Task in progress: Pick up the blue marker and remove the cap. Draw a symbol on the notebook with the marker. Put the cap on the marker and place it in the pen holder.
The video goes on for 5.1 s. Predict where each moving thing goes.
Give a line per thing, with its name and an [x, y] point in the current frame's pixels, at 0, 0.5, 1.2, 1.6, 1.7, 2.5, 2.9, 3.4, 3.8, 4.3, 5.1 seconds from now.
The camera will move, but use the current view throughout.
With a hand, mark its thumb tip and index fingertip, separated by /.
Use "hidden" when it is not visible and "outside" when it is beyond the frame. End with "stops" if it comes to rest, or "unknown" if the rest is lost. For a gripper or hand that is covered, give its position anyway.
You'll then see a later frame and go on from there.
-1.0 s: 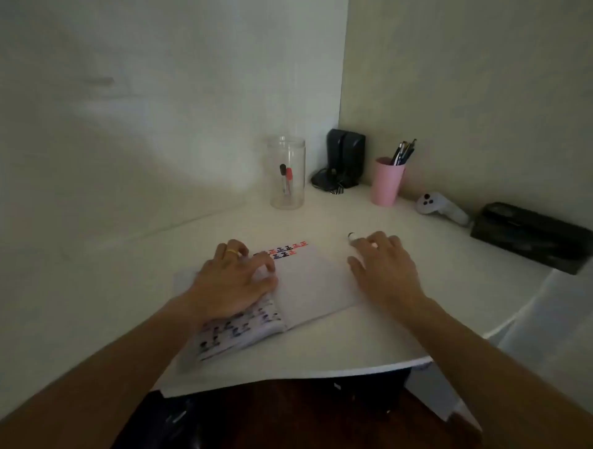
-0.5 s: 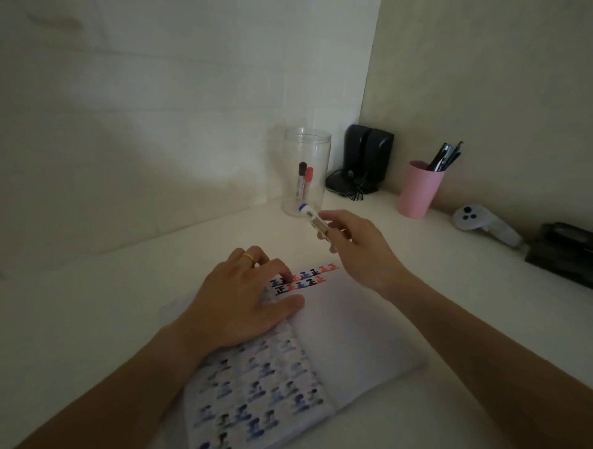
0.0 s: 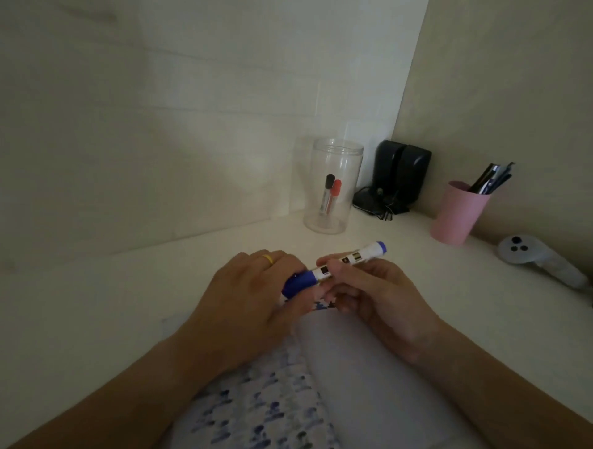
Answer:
white marker with blue end: [345, 261] [368, 252] [408, 240] [395, 252] [394, 267] [394, 276] [396, 277] [396, 277] [398, 276] [383, 248] [357, 257]
blue marker cap: [298, 283] [321, 276] [293, 258] [302, 284] [302, 287] [301, 292] [301, 292] [301, 292] [300, 291] [301, 289] [286, 263]
left hand: [322, 289]/[303, 279] [329, 271]/[305, 303] [294, 260]/[275, 290] [312, 288]/[317, 287] [311, 289]/[316, 289] [313, 298]/[315, 292] [313, 297]/[313, 292] [311, 297]/[313, 293] [310, 294]/[313, 292] [314, 293]/[313, 286] [290, 270]/[297, 258]
right hand: [332, 265]/[315, 267] [347, 247]/[337, 269] [396, 225]/[389, 239] [371, 256]/[368, 257] [373, 271]/[369, 269] [369, 284]/[369, 287] [371, 287]/[371, 290] [369, 287]/[368, 290] [373, 284]/[374, 289] [359, 247]/[358, 250] [356, 255]/[344, 251]

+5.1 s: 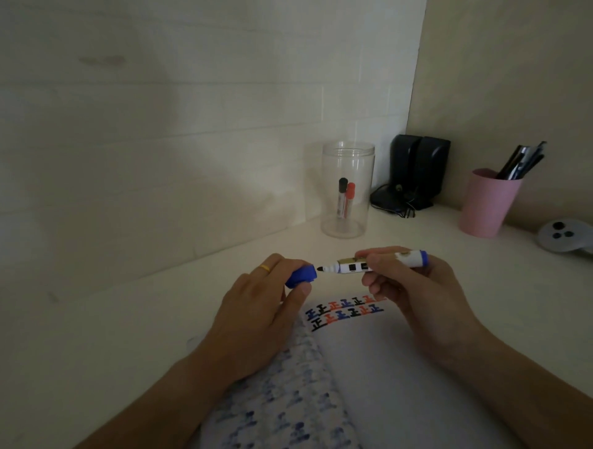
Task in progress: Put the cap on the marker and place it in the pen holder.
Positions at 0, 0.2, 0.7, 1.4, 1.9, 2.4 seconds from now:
white marker with blue end: [374, 263] [372, 267] [367, 274] [353, 295] [339, 269] [343, 130]
blue marker cap: [302, 275] [306, 276] [316, 289] [295, 285] [360, 229] [365, 118]
left hand: [306, 281]/[313, 268] [309, 282]/[318, 268] [317, 286]/[318, 302] [318, 275]/[299, 305] [286, 261]/[273, 289] [281, 263]/[281, 252]
right hand: [373, 260]/[360, 257] [367, 265]/[354, 262] [366, 272]/[348, 271] [348, 305]/[346, 291] [348, 263]/[355, 215] [362, 126]/[361, 110]

